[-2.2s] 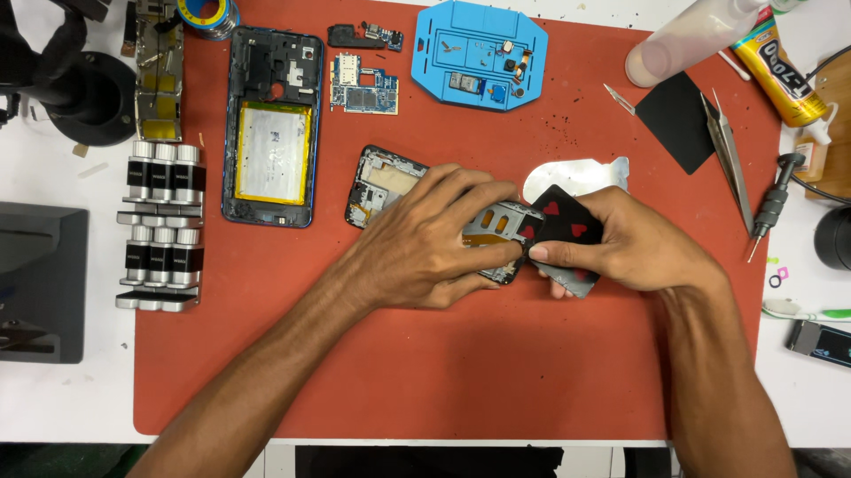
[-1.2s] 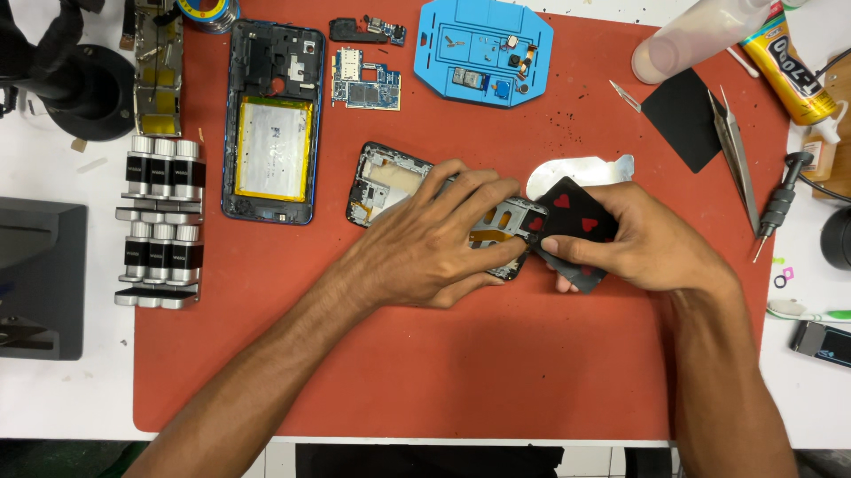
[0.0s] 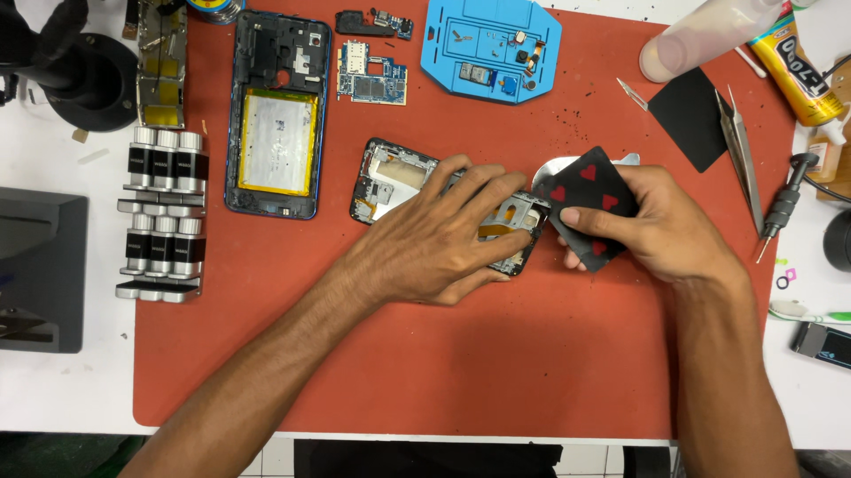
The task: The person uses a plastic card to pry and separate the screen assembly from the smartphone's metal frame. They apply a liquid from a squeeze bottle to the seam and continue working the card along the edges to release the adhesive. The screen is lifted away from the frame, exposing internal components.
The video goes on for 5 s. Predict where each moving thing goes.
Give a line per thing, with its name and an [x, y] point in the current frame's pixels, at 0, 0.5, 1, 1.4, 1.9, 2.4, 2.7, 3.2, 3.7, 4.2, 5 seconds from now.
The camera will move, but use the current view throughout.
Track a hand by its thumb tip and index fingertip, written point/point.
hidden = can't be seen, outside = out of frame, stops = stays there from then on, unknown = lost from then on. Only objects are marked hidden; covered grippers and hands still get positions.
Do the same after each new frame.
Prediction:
black playing card with red hearts: [590, 208] [589, 214] [580, 228] [574, 227] [569, 216] [566, 217] [567, 216] [573, 202] [598, 218] [600, 230] [581, 245]
perforated metal phone frame: [449, 208] [449, 208] [449, 207] [449, 207] [450, 210] [452, 213] [452, 214] [453, 216] [455, 246] [454, 249] [435, 253]
phone screen panel with silver back: [449, 208] [449, 208] [449, 206] [449, 205] [450, 203] [452, 203] [452, 202] [452, 180] [457, 206] [460, 217] [440, 213]
left hand: [499, 269]/[519, 234] [499, 261]/[516, 233] [501, 269]/[519, 235] [506, 245]/[515, 236] [510, 238]/[517, 236] [505, 237]/[520, 242] [512, 239]/[518, 242] [508, 248]/[513, 268] [534, 285]/[531, 284] [540, 287]/[522, 296] [530, 284]/[510, 279]
right hand: [562, 215]/[560, 216] [559, 221]/[559, 222] [544, 239]/[536, 234] [544, 235]/[539, 234] [544, 232]/[536, 220] [531, 224]/[542, 229] [532, 224]/[539, 227] [538, 213]/[543, 209] [556, 218]/[559, 206] [561, 225]/[563, 216] [545, 244]/[549, 226]

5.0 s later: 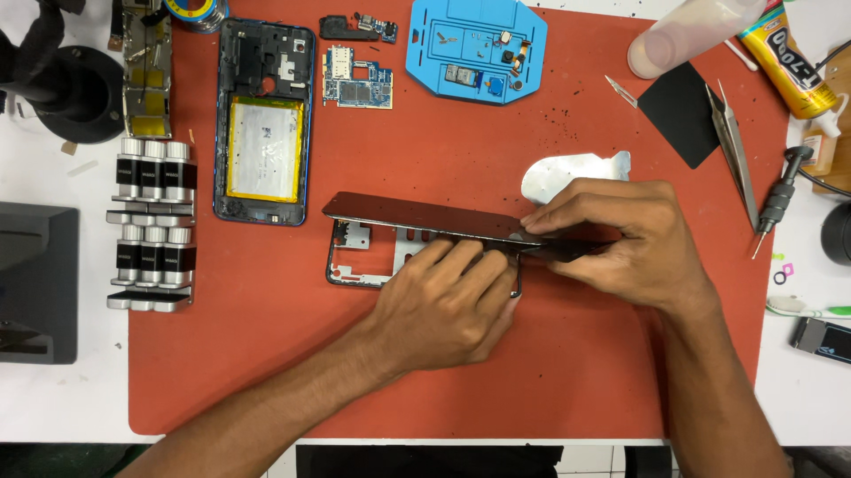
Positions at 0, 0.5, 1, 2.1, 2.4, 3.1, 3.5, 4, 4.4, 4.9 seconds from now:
black playing card with red hearts: [569, 247] [578, 223] [578, 219] [551, 265] [545, 270] [530, 278] [529, 276] [529, 275] [530, 275] [522, 279]
perforated metal phone frame: [423, 258] [437, 244] [440, 235] [421, 256] [423, 261] [430, 265] [422, 261] [418, 256] [417, 250] [419, 249]
phone screen panel with silver back: [428, 218] [437, 201] [443, 202] [420, 249] [419, 246] [425, 232] [424, 213] [428, 180] [423, 162] [428, 157]
left hand: [519, 288]/[499, 282] [441, 247]/[434, 236] [418, 205]/[406, 181] [443, 230]/[455, 202] [426, 228]/[446, 218] [428, 233]/[430, 236] [458, 228]/[432, 217] [459, 200]/[434, 181] [465, 186]/[457, 131] [520, 181]/[454, 132]
right hand: [534, 247]/[537, 229] [534, 225]/[540, 212] [532, 221]/[542, 206] [529, 245]/[535, 252] [516, 267]/[509, 261] [528, 263]/[495, 262] [526, 266]/[493, 258] [528, 265]/[493, 262] [524, 267]/[495, 261] [524, 273]/[496, 256]

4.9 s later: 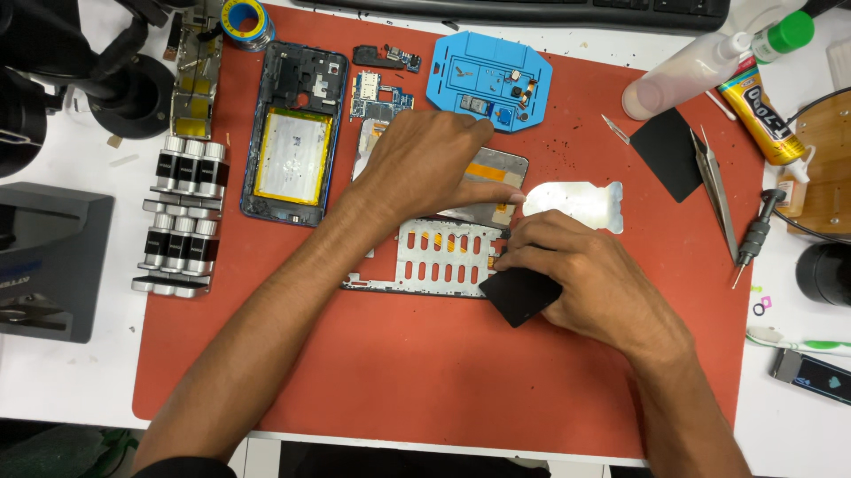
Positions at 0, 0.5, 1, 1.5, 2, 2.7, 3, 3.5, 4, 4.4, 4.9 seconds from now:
black playing card with red hearts: [521, 288] [528, 290] [530, 288] [533, 291] [547, 277] [604, 191] [591, 186] stops
perforated metal phone frame: [425, 256] [434, 256] [440, 257] stops
phone screen panel with silver back: [440, 173] [454, 176] [457, 178] [433, 146] [433, 161] [438, 166] [441, 163] [440, 173] stops
left hand: [523, 199]/[465, 152] [536, 205]/[486, 153] [542, 199]/[482, 152] [526, 151]/[443, 123] [511, 165]/[472, 132] [477, 223]/[484, 136] [482, 216]/[504, 129] [485, 220]/[498, 137] [487, 218]/[488, 145] [498, 242]/[496, 176] [486, 318]/[503, 237]
right hand: [523, 284]/[498, 265] [541, 293]/[503, 278] [548, 292]/[509, 275] [538, 290]/[511, 275] [533, 286]/[518, 267] [573, 203]/[623, 162] [583, 193]/[620, 155] [550, 238]/[546, 237] [526, 269]/[516, 263] [524, 266]/[531, 274] [549, 240]/[566, 237]

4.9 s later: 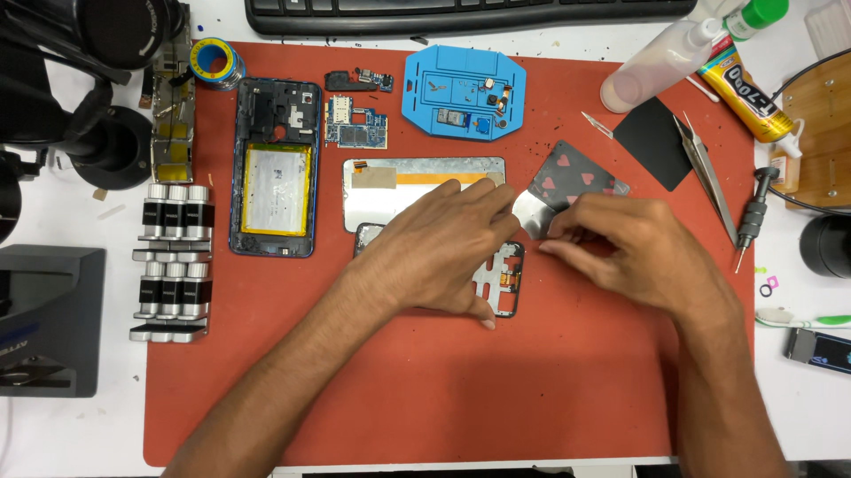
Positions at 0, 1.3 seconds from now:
left hand: [488, 330]/[496, 247] [550, 244]/[540, 220]
right hand: [541, 247]/[558, 242] [596, 219]/[585, 226]

